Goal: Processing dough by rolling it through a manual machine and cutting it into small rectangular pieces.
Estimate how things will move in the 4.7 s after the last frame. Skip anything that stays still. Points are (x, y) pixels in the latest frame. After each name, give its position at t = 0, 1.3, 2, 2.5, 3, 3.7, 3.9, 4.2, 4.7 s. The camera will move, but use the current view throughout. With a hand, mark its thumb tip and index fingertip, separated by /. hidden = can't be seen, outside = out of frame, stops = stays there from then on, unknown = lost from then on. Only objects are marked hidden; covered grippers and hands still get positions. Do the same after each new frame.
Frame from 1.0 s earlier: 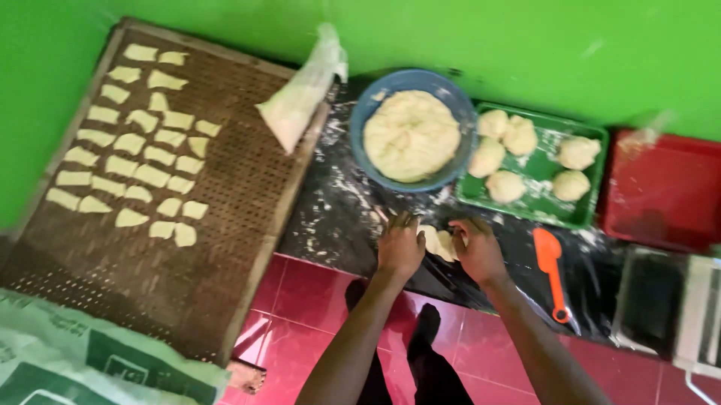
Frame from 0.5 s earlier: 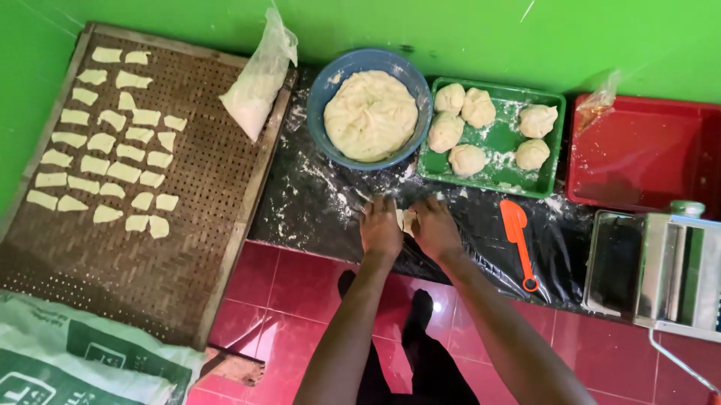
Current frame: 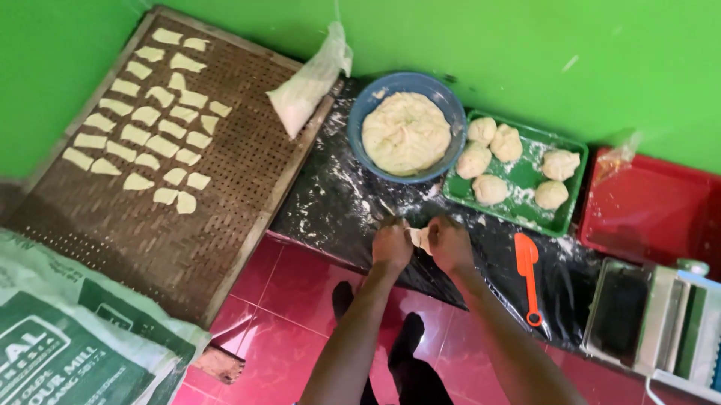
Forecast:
small tapered dough piece: (413, 236) (202, 197) (211, 200) (203, 195) (213, 174) stops
small flat dough piece: (425, 240) (218, 183) (213, 185) (225, 169) stops
small rectangular dough piece: (433, 265) (433, 265) (433, 265) (433, 265) (433, 265) (433, 265) (451, 255) (452, 257) (444, 251)
small rectangular dough piece: (442, 266) (442, 266) (442, 266) (442, 266) (442, 266) (442, 266) (459, 255) (461, 257) (456, 250)
left hand: (408, 231)/(404, 227) (200, 197)/(198, 195) (203, 199)/(202, 199) (205, 198)/(186, 195) (294, 202)/(292, 194) (437, 260)/(439, 240) (442, 256)/(445, 242) (444, 252)/(447, 245) (436, 242)/(437, 239)
right hand: (432, 229)/(432, 227) (213, 172)/(216, 172) (215, 177)/(210, 170) (258, 192)/(254, 183) (392, 248)/(389, 239) (462, 257)/(462, 243) (461, 256)/(463, 246) (467, 253)/(468, 248) (463, 245)/(460, 239)

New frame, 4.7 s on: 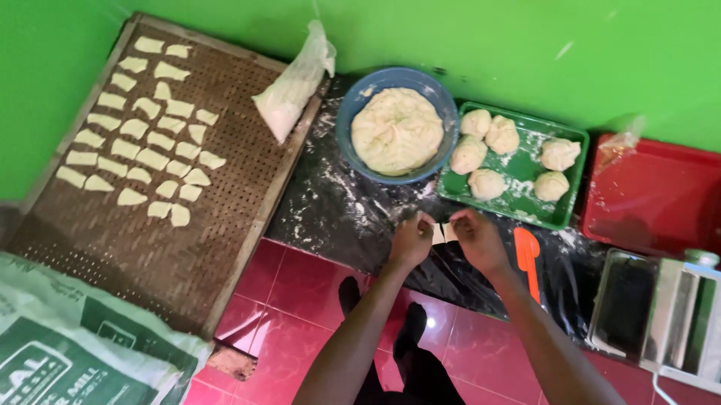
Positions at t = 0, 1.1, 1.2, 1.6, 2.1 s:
small rectangular dough piece: (437, 234) (238, 185) (235, 180) (223, 175) (217, 170)
small rectangular dough piece: (449, 232) (236, 162) (226, 160) (221, 161) (207, 149)
left hand: (429, 225)/(430, 223) (228, 181)/(232, 179) (225, 176)/(229, 175) (210, 173)/(212, 172) (216, 166)/(206, 161)
right hand: (457, 227)/(453, 220) (239, 154)/(236, 152) (227, 151)/(225, 149) (220, 155)/(220, 154) (226, 153)/(213, 137)

